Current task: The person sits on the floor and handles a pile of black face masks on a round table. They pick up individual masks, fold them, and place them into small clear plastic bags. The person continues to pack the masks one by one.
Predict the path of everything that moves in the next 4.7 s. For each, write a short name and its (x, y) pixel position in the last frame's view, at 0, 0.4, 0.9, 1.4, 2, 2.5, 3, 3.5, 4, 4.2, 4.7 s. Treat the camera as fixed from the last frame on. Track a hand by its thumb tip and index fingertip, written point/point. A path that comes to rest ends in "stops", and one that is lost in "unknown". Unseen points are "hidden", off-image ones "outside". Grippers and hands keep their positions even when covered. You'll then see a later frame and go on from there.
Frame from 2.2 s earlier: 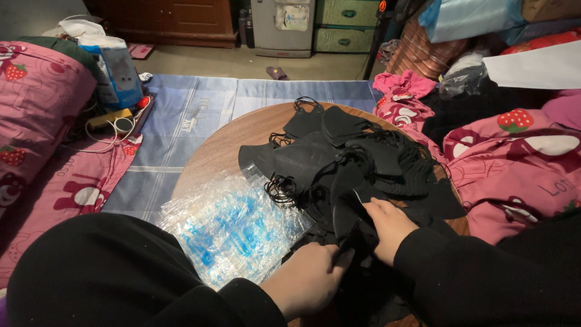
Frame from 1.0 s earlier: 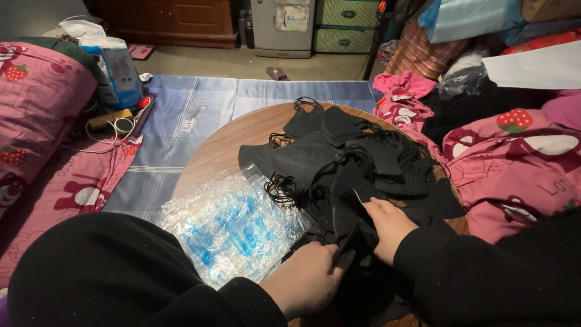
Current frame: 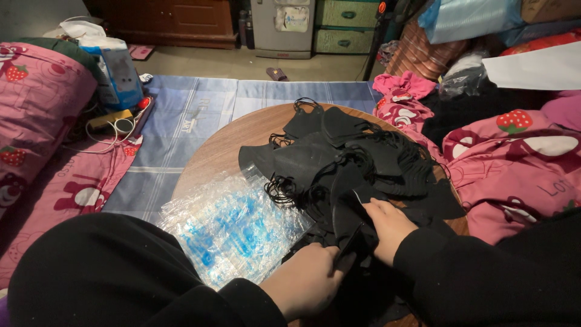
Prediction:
left hand: (342, 265)/(334, 277) (339, 269)/(332, 275) (340, 269)/(332, 274) (342, 269)/(334, 274) (343, 267)/(335, 276) (340, 270)/(335, 275) (343, 269)/(334, 274) (343, 272)/(334, 274) stops

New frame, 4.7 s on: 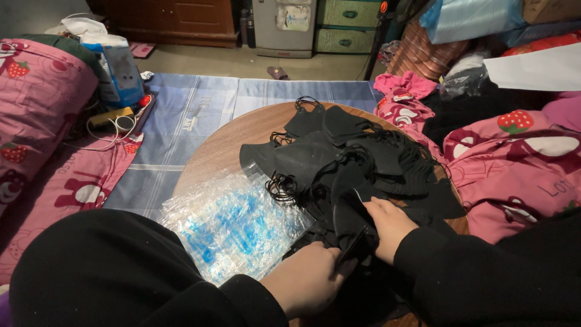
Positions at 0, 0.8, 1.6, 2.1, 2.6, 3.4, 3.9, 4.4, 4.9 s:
left hand: (341, 274)/(334, 276) (339, 278)/(337, 273) (342, 279)/(336, 274) (343, 280)/(335, 274) stops

